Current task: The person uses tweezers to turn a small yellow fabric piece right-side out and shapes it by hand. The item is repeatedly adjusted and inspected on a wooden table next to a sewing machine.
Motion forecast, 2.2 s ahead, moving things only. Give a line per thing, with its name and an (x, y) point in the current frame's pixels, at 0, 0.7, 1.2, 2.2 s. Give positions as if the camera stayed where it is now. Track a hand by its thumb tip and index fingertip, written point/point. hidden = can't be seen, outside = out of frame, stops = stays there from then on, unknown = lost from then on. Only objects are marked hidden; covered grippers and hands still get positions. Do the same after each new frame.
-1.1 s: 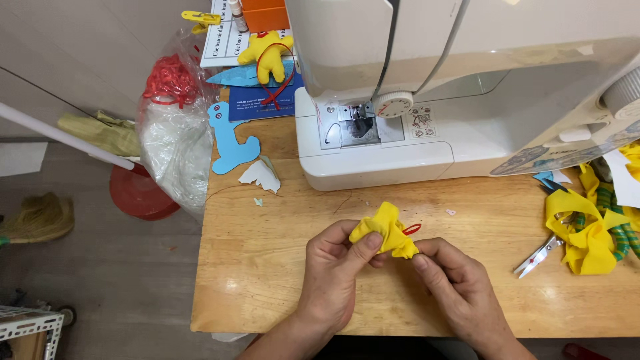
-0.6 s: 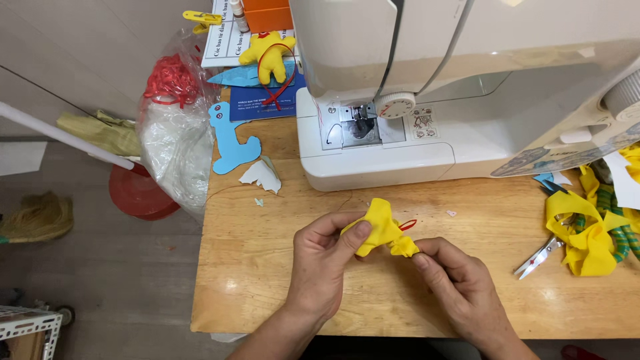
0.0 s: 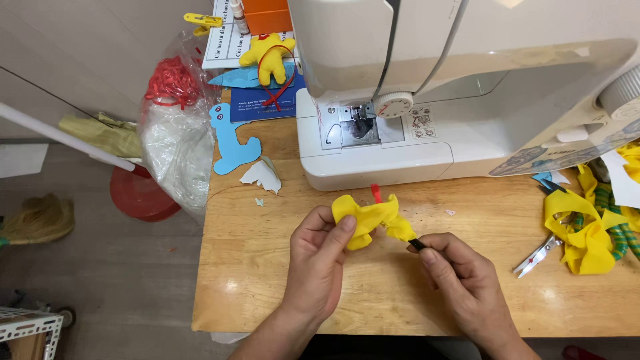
small yellow fabric piece with red loop: (371, 217) (380, 221) (371, 224) (379, 239)
black tweezers: (418, 245) (420, 248) (414, 249) (408, 254)
left hand: (350, 220)/(348, 222) (355, 229)/(347, 227) (360, 227)/(356, 223) (360, 221)/(366, 213)
right hand: (426, 255)/(411, 250) (428, 259)/(412, 253) (423, 260)/(407, 258) (415, 262)/(404, 259)

